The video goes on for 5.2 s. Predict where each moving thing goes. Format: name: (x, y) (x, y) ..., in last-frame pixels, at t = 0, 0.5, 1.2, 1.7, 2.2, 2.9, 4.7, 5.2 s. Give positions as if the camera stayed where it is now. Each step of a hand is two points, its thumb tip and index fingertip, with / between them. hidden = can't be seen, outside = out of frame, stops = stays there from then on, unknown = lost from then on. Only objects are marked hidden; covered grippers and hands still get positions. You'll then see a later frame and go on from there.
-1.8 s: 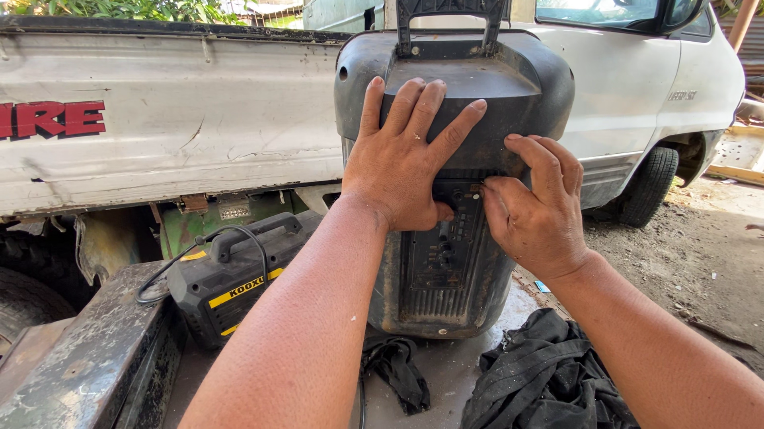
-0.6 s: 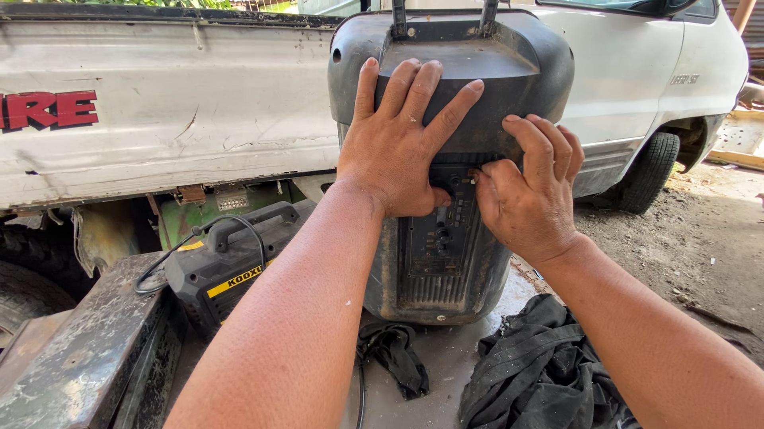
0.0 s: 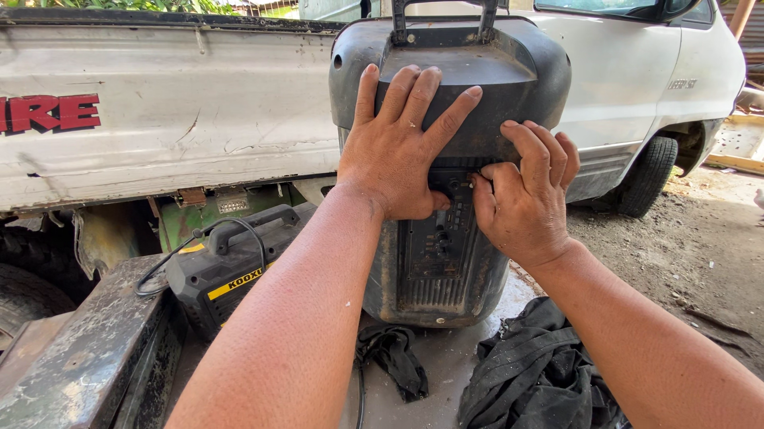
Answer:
small metal screw: (472, 176) (471, 177) (470, 176) hidden hidden hidden (475, 241) (495, 188)
right hand: (476, 179)/(489, 182) (477, 178)/(487, 179) (476, 180)/(485, 179) (475, 180)/(484, 179) (476, 187)/(475, 197) (481, 228)/(478, 218) (477, 247)/(480, 243) (501, 193)/(502, 184)

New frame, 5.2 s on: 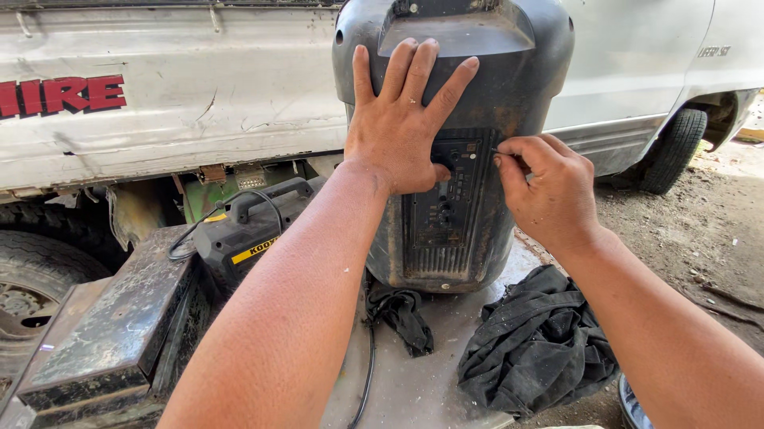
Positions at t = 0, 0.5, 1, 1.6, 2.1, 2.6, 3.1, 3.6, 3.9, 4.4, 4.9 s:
small metal screw: (495, 151) (480, 191) hidden hidden hidden hidden hidden hidden hidden (471, 225) (470, 211)
left hand: (437, 176)/(472, 64) (442, 172)/(479, 62) (434, 196)/(407, 110) (438, 191)/(404, 145) (437, 174)/(437, 157) (442, 173)/(436, 158) (440, 168)/(433, 166) (456, 183)/(464, 131) (447, 183)/(500, 91) (447, 181)/(500, 89) (445, 174)/(498, 84)
right hand: (501, 156)/(502, 147) (483, 197)/(486, 189) (478, 207)/(481, 201) (477, 226)/(479, 220) (438, 255)/(441, 252) (441, 247)/(444, 243) (440, 243)/(442, 243) (442, 237)/(445, 233) (441, 236)/(443, 235) (474, 227)/(479, 222) (469, 216)/(473, 214)

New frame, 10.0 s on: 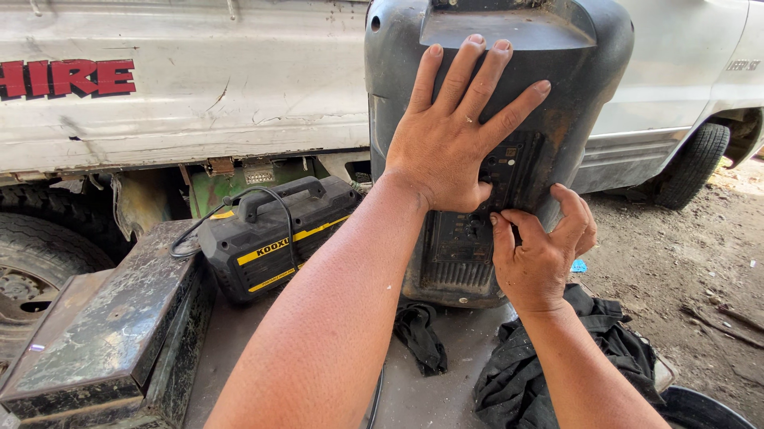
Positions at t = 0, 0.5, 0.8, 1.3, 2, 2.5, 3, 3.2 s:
black speaker control panel: (470, 214) (470, 215) (469, 214) (470, 212) (476, 207) (491, 203) (481, 204) (482, 204)
left hand: (480, 182)/(547, 87) (478, 184)/(545, 87) (477, 184)/(545, 87) (483, 182)/(546, 89) (490, 190)/(408, 150) (489, 191)/(466, 158) stops
right hand: (495, 217)/(507, 221) (503, 226)/(504, 220) stops

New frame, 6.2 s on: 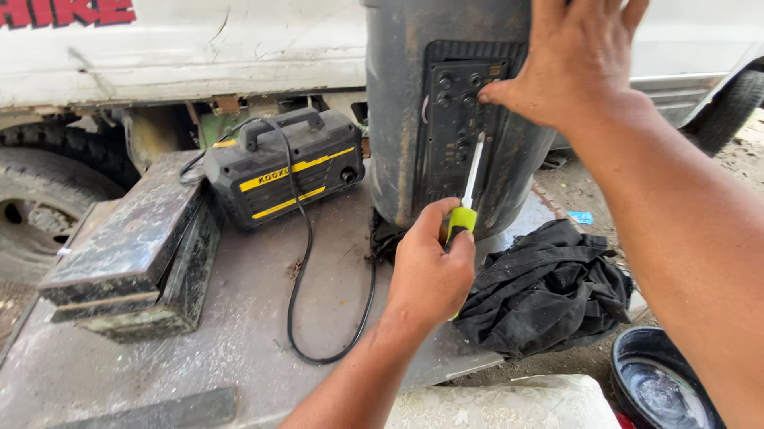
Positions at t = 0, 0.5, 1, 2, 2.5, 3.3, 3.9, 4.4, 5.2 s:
black speaker control panel: (460, 133) (458, 130) (460, 128) (476, 124) (470, 126) (465, 127) (481, 126) (479, 126) (469, 121)
green and black screwdriver: (462, 219) (476, 219) (462, 212) (439, 92) (459, 193) (472, 211) (451, 82) (449, 86) (484, 221)
left hand: (464, 234)/(457, 206) (485, 238)/(477, 209) (470, 229)/(463, 201) (466, 98)/(448, 100) (487, 191)/(471, 190) (490, 206)/(483, 195) (475, 85)/(456, 84) (478, 91)/(459, 79) (501, 213)/(497, 199)
right hand: (491, 97)/outside (489, 101)/outside (490, 98)/outside (494, 102)/outside (491, 102)/outside (490, 99)/outside (491, 105)/outside (479, 104)/outside (473, 105)/outside

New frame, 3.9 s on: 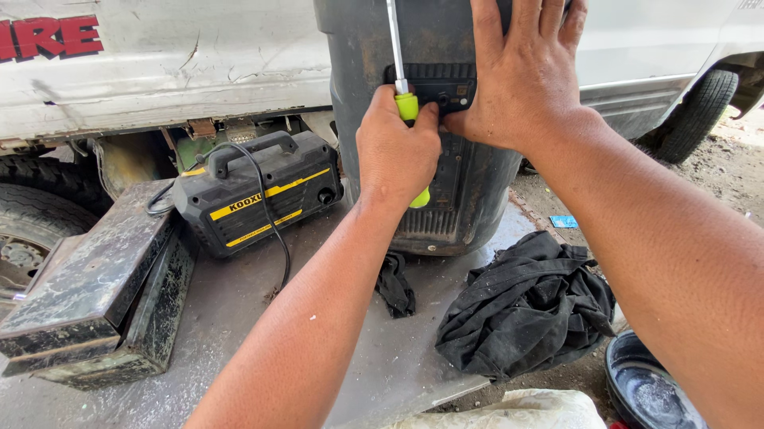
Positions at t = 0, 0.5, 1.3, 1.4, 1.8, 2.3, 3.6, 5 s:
green and black screwdriver: (407, 106) (406, 110) (453, 242) (452, 242) (455, 238) stops
left hand: (430, 109)/(413, 108) (434, 114)/(416, 103) (467, 234)/(465, 218) (467, 234)/(465, 218) (464, 227)/(469, 217) (448, 217)/(464, 218) (450, 208)/(463, 230) (462, 214)/(455, 219)
right hand: (453, 125)/outside (440, 125)/outside (435, 125)/outside stops

